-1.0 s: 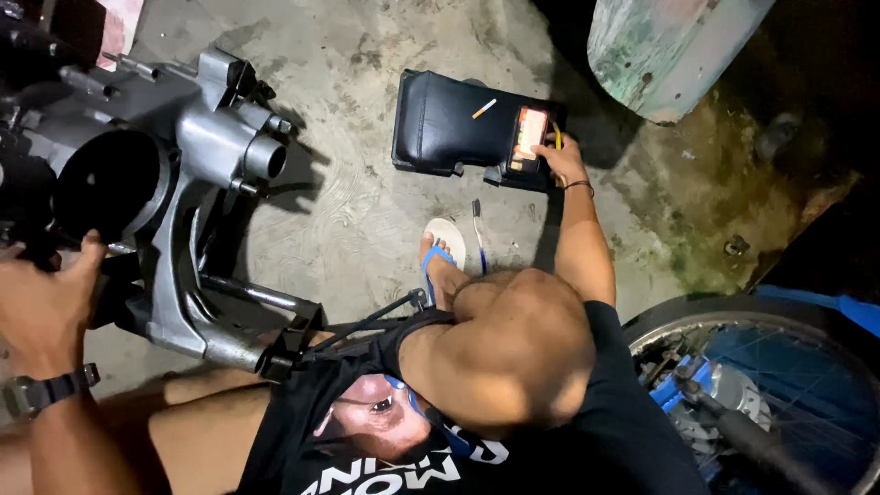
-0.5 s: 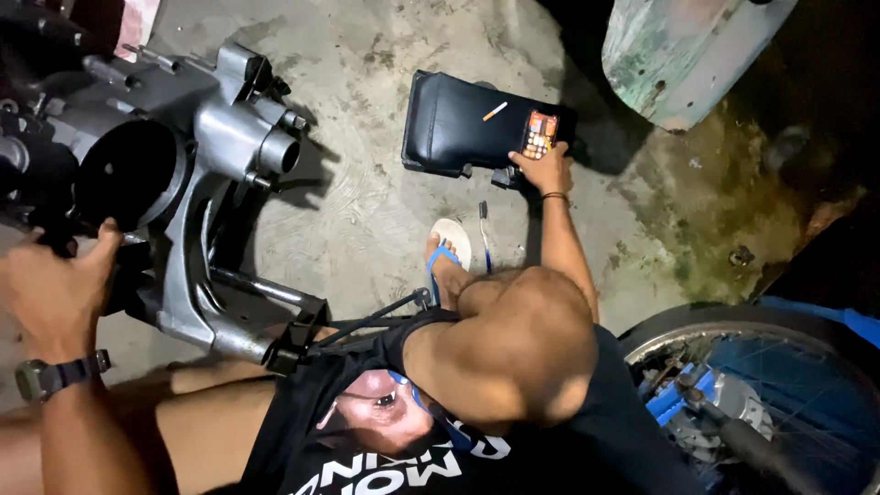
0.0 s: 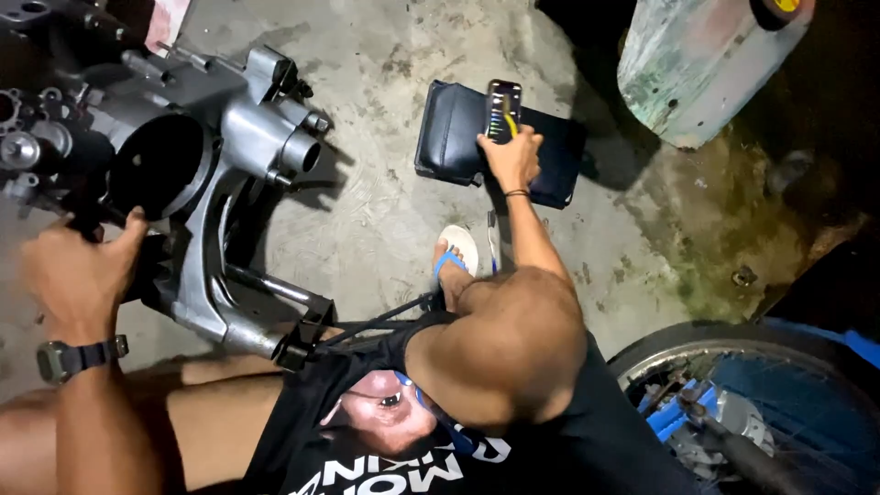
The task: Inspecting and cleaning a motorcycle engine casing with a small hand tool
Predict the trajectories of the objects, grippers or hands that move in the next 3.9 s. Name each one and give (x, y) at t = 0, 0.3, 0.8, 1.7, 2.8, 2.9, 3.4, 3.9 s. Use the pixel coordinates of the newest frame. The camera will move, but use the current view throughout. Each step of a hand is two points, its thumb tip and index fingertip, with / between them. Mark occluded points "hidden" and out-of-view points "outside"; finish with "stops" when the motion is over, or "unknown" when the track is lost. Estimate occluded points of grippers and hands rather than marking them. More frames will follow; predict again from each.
smartphone with lit screen: (503, 111) (473, 125) (484, 123) stops
small yellow hand tool: (512, 125) (480, 130) (495, 128) (519, 119) (515, 126) stops
right hand: (482, 137)/(521, 134) (455, 148)/(496, 138) (470, 133)/(504, 132) (499, 125)/(509, 134) (495, 133)/(504, 138) (495, 135)/(503, 135) (484, 155)/(500, 130) (496, 137)/(499, 135)

